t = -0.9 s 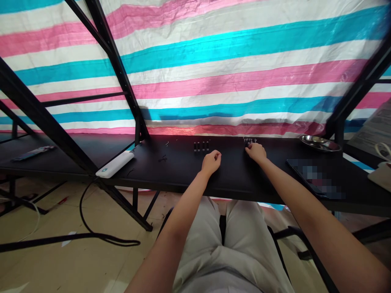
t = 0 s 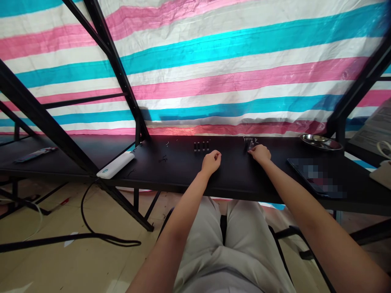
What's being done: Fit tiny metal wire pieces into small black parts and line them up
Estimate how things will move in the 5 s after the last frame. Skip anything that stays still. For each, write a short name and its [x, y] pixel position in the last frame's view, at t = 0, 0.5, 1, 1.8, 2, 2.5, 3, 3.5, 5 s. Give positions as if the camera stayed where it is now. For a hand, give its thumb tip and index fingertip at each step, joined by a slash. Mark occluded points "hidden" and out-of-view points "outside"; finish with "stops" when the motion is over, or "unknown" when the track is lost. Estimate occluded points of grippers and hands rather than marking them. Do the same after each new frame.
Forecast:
small black bolt: [208, 146] [208, 146] [208, 146] [208, 145] [210, 146] [214, 149] [217, 151] [225, 153] [226, 154]
small silver nut: [208, 150] [208, 150] hidden hidden hidden hidden [221, 149] [230, 152] [231, 154]
left hand: [219, 156]/[221, 157] [216, 155]/[218, 154] [211, 150]/[207, 137] [209, 150]/[210, 150] [206, 151]/[206, 151] [212, 152]/[207, 152] [215, 153]/[214, 153] [220, 156]/[221, 154] [221, 152]/[221, 159]
right hand: [249, 152]/[252, 151] [241, 153]/[243, 154] [229, 156]/[228, 157] [229, 156]/[228, 158] [229, 156]/[228, 158] [228, 156]/[228, 158] [229, 155]/[229, 157] [233, 152]/[232, 154] [232, 152]/[231, 156]

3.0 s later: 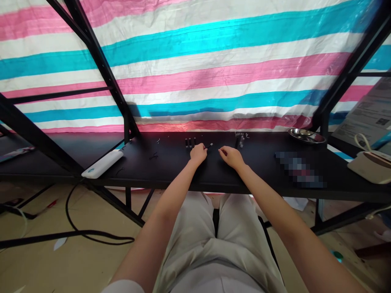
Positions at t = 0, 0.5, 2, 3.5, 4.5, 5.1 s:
small black bolt: [208, 147] [215, 149] [215, 150] [208, 150] [233, 145] [236, 145]
small silver nut: [211, 145] [220, 148] [220, 150] [215, 150] hidden hidden
left hand: [206, 149]/[205, 149] [211, 152]/[212, 150] [211, 148]/[211, 155] [203, 147]/[204, 153] [212, 155]/[213, 151] [211, 155]/[213, 152]
right hand: [219, 151]/[219, 153] [223, 147]/[222, 150] [222, 148]/[221, 152] [220, 152]/[219, 152] [232, 148]/[233, 149] [237, 148]/[237, 148]

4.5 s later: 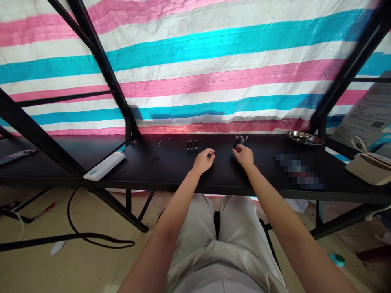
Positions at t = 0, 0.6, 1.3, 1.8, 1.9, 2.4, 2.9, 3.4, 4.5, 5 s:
small black bolt: [196, 144] [196, 144] [196, 144] [196, 144] [196, 144] [197, 144] [197, 143] [213, 152] stops
small silver nut: [196, 148] [196, 148] [196, 148] hidden hidden hidden hidden [218, 152] stops
left hand: [213, 156]/[215, 153] [213, 157]/[214, 154] [212, 157]/[214, 154] [200, 152]/[199, 145] [197, 151]/[191, 142] [200, 149]/[194, 136] [198, 147]/[201, 145] [207, 149]/[209, 149] [211, 151]/[213, 149] [209, 148]/[211, 153]
right hand: [233, 150]/[234, 150] [237, 150]/[238, 150] [240, 151]/[242, 151] [238, 146]/[240, 151] [233, 146]/[235, 151] [224, 152]/[227, 158] [223, 153]/[228, 158] [220, 153]/[219, 154] stops

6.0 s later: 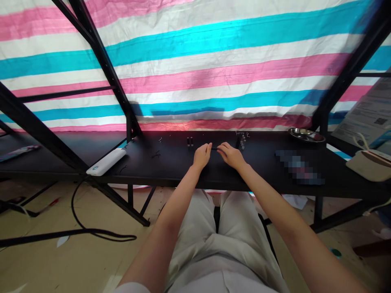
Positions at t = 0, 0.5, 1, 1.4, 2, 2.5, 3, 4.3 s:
small black bolt: [213, 148] [215, 150] [231, 147] [238, 147] stops
small silver nut: [218, 149] [218, 150] hidden hidden hidden [244, 149] hidden [243, 148]
left hand: [211, 145]/[209, 154] [214, 152]/[216, 150] [213, 152]/[214, 149] [212, 152]/[213, 149] [212, 152]/[213, 150] [212, 152]/[213, 150] [210, 152]/[212, 150] [191, 143]/[193, 136]
right hand: [219, 151]/[216, 148] [219, 152]/[217, 151] [230, 150]/[232, 151] [237, 149]/[238, 150] [237, 149]/[239, 151] [240, 151]/[244, 151] [238, 147]/[249, 145] [222, 151]/[222, 151]

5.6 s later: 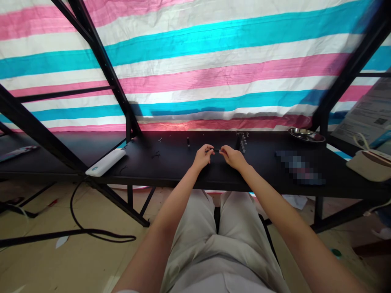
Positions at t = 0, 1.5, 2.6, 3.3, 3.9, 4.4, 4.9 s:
small black bolt: [214, 150] [226, 149] [239, 151] [239, 150] hidden hidden hidden
small silver nut: [219, 151] [229, 150] [244, 151] [246, 151] hidden hidden [246, 153]
small black bolt: [188, 142] [188, 142] [188, 142] [188, 142] [188, 142] [188, 141] [206, 143]
small silver nut: [188, 146] [188, 146] [188, 146] [188, 146] [188, 146] [199, 145] [210, 144]
left hand: [212, 151]/[213, 149] [214, 154]/[215, 151] [215, 155]/[216, 153] [213, 153]/[214, 153] [184, 135]/[182, 130] [190, 144]/[190, 137] [204, 143]/[205, 142]
right hand: [221, 152]/[220, 151] [226, 152]/[227, 153] [238, 152]/[241, 154] [240, 151]/[248, 151] [243, 144]/[243, 140] [243, 145]/[242, 141] [230, 149]/[227, 146]

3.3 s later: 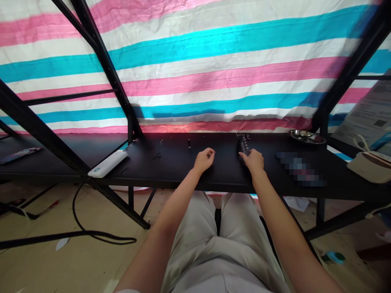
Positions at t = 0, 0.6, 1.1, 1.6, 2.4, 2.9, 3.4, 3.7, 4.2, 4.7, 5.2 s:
small black bolt: [189, 143] [189, 143] [189, 143] [206, 144] [217, 155] [216, 154] [214, 154] [212, 154] [210, 151] [237, 153] [239, 155]
small silver nut: [189, 147] [189, 147] [199, 147] [211, 146] [221, 155] [220, 154] [220, 154] [218, 154] [229, 147] [247, 156] [246, 157]
left hand: [213, 155]/[214, 154] [185, 137]/[184, 132] [191, 145]/[191, 139] [205, 145]/[206, 144] [216, 155]/[213, 153] [215, 153]/[212, 152] [217, 157]/[215, 153] [215, 154]/[213, 152] [215, 152]/[211, 151] [239, 157]/[237, 154] [240, 157]/[238, 156]
right hand: [241, 153]/[248, 153] [244, 146]/[243, 142] [244, 146]/[243, 142] [231, 151]/[228, 148] [221, 156]/[220, 155] [223, 155]/[222, 154] [221, 157]/[219, 154] [222, 157]/[220, 154] [233, 153]/[231, 150] [246, 157]/[247, 158] [245, 158]/[246, 159]

